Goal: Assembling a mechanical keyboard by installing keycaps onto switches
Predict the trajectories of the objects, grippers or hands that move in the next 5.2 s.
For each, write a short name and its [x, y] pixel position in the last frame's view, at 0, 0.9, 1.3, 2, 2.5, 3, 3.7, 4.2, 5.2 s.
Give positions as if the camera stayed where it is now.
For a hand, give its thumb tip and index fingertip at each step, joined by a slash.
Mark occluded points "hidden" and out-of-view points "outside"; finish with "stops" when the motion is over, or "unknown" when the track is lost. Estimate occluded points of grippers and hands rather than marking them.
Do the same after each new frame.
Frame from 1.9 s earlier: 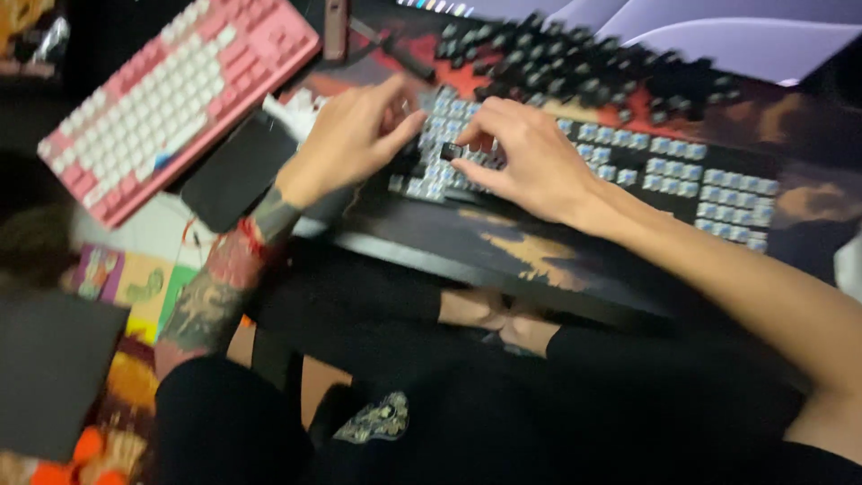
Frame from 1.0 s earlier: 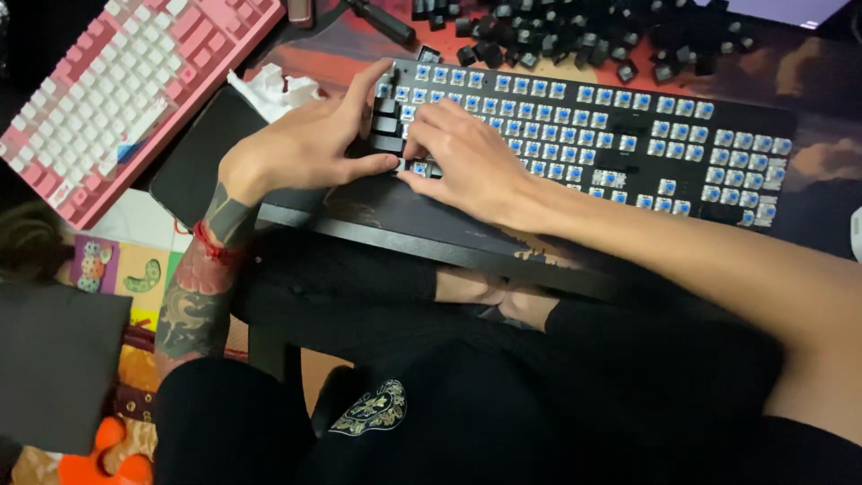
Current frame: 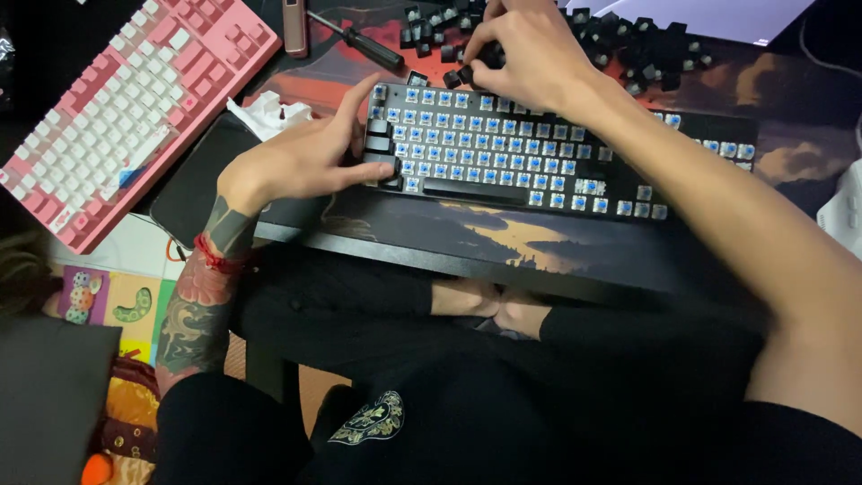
black keycap: [466, 73] [460, 66] [453, 77] [442, 111] [429, 115] [433, 121] [423, 126] stops
left hand: [385, 168]/[370, 71] [387, 161]/[373, 68] [388, 161]/[376, 70] [392, 161]/[388, 71] [393, 159]/[394, 74] [384, 161]/[384, 81] [394, 137]/[396, 116] [395, 137]/[396, 120] [414, 146]/[436, 120]
right hand: [481, 65]/[477, 61] [469, 68]/[464, 57] [462, 85]/[448, 45] [439, 129]/[444, 119] [434, 124]/[442, 108] [438, 133]/[436, 120] [428, 130]/[437, 126] [430, 133]/[443, 134] [622, 7]/[622, 8]

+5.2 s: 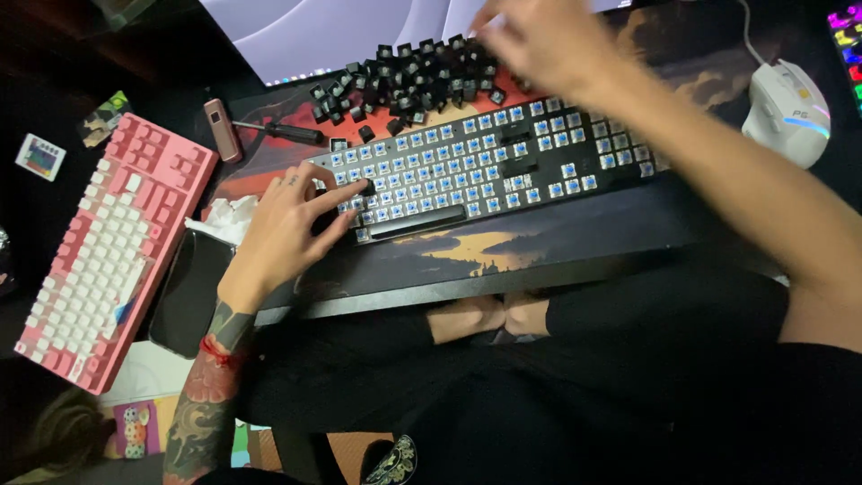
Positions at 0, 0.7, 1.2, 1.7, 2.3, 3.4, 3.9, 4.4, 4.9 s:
black keycap: hidden [521, 55] [500, 30] [491, 58] [684, 153] [666, 169] [670, 164] [664, 166] [657, 169]
left hand: [351, 212]/[362, 182] [352, 213]/[345, 169] [346, 216]/[340, 175] [350, 219]/[346, 179] [394, 242]/[374, 158] [435, 250]/[429, 142] [440, 254]/[435, 150] [435, 249]/[430, 152] [430, 249]/[420, 158]
right hand: [481, 30]/[483, 30] [506, 70]/[530, 46] [516, 43]/[518, 13] [511, 66]/[514, 10] [686, 168]/[682, 145] [682, 185]/[674, 164] [685, 176]/[679, 156] [678, 170]/[687, 155] [565, 47]/[559, 29]

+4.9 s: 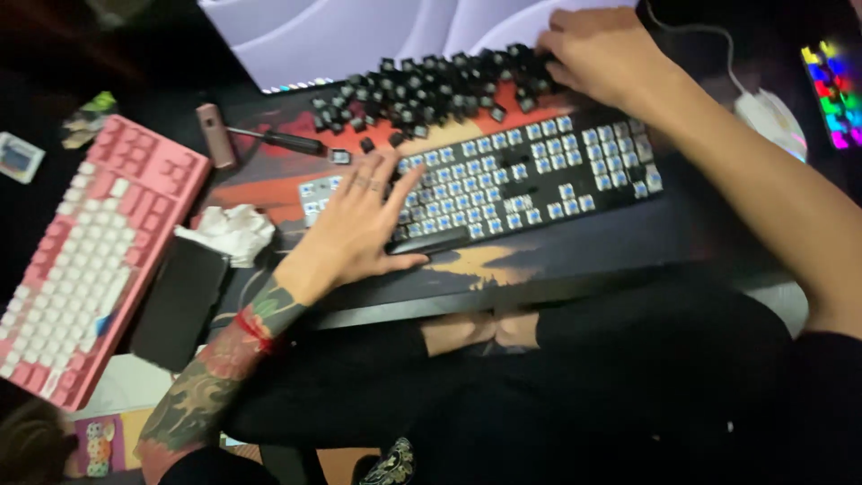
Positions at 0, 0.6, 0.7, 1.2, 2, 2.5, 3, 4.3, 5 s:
long black keycap: [545, 54] [596, 93] [620, 113] [647, 155] [643, 158] [648, 159] [644, 161] [639, 151] [636, 151]
right hand: [553, 64]/[548, 47] [628, 101]/[603, 75] [645, 120]/[628, 100] [666, 160]/[655, 148] [646, 161]/[650, 147] [650, 156]/[644, 136] [644, 154]/[644, 126] [644, 143]/[643, 101] [542, 63]/[540, 48]

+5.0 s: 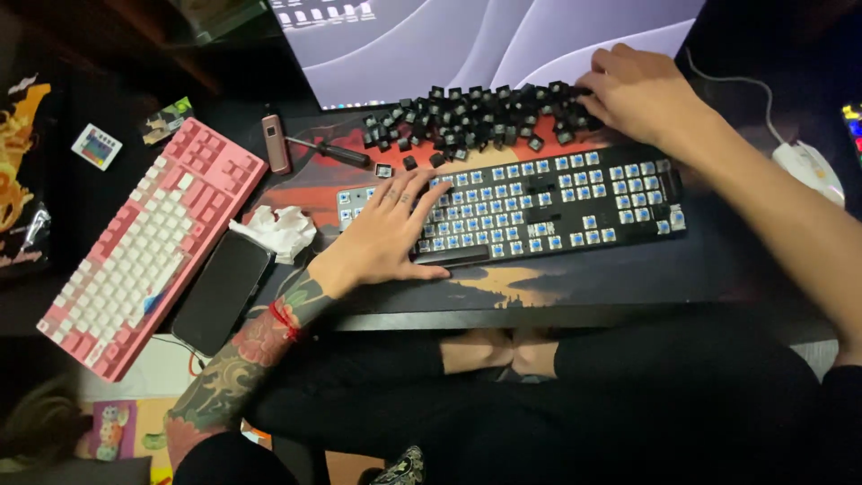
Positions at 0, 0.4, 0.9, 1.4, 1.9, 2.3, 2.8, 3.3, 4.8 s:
long black keycap: [579, 94] [579, 101] [612, 95] [694, 172] [683, 214] [685, 213] [682, 213] [681, 213] hidden
left hand: [447, 272]/[441, 180] [448, 274]/[441, 180] [450, 267]/[447, 174] [456, 265]/[455, 174] [455, 263]/[462, 177] [457, 266]/[459, 180] [454, 263]/[460, 180] [457, 269]/[453, 182] [411, 265]/[407, 168]
right hand: [587, 96]/[586, 83] [585, 110]/[590, 95] [621, 110]/[615, 56] [693, 189]/[697, 158] [679, 226]/[691, 208] [681, 228]/[688, 208] [685, 228]/[685, 208] [684, 224]/[682, 213] [599, 181]/[594, 162]

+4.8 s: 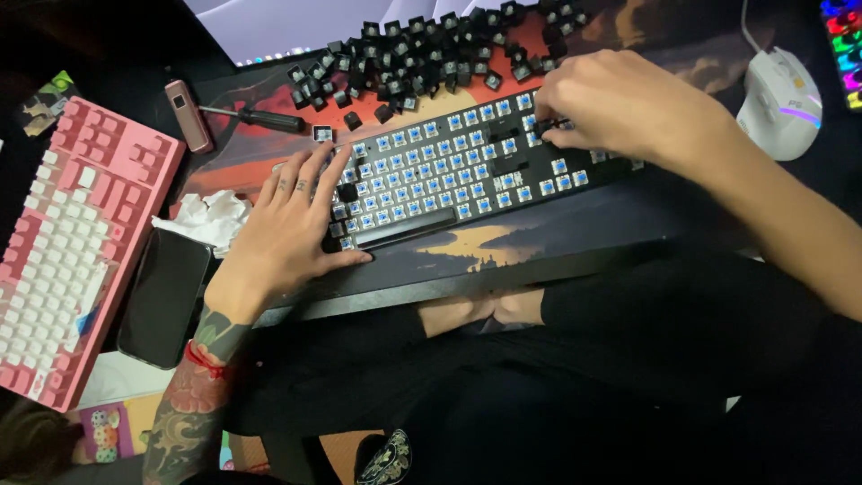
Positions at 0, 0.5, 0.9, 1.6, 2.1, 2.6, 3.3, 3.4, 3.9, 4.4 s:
black keycap: [543, 128] [524, 135] [521, 131] [523, 132] hidden hidden hidden hidden hidden hidden
black keycap: hidden hidden hidden hidden hidden [278, 107] [294, 163] [300, 178] [303, 178] [310, 176]
left hand: [366, 255]/[340, 146] [361, 262]/[338, 148] [363, 258]/[335, 145] [370, 270]/[328, 152] [358, 243]/[313, 154] [347, 230]/[298, 150] [240, 177]/[254, 166] [256, 172]/[252, 171] [266, 177]/[261, 173] [280, 176]/[273, 176]
right hand: [563, 133]/[555, 112] [535, 140]/[538, 129] [533, 135]/[538, 122] [505, 108]/[521, 89] [359, 75]/[345, 63] [290, 105]/[281, 86] [313, 158]/[313, 146] [319, 174]/[320, 158] [318, 182]/[320, 167] [320, 189]/[321, 170]

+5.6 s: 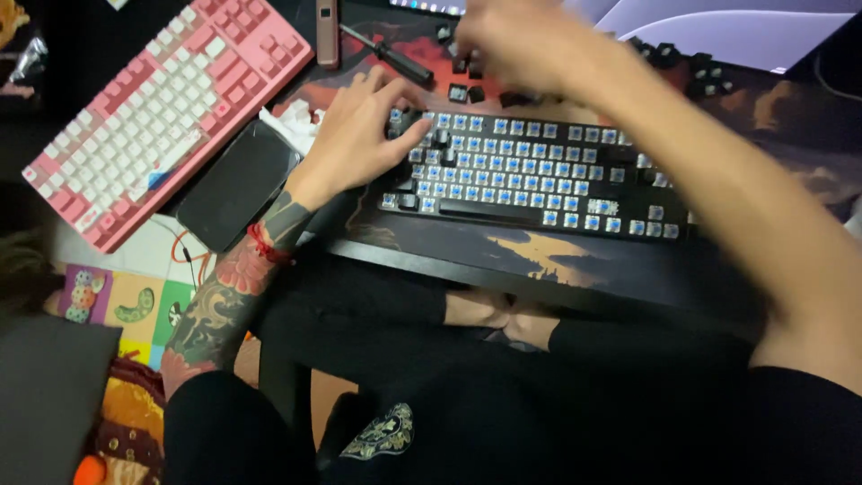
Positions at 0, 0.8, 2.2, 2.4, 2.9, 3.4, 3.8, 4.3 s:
black keycap: hidden [444, 80] [576, 157] [596, 183] [620, 229] [608, 225] stops
right hand: [487, 63]/[469, 52] [459, 88]/[449, 73] [593, 175]/[580, 144] [615, 196]/[602, 171] [642, 243]/[632, 219] [627, 233]/[622, 223] [638, 118]/[640, 103] [635, 92]/[634, 87]

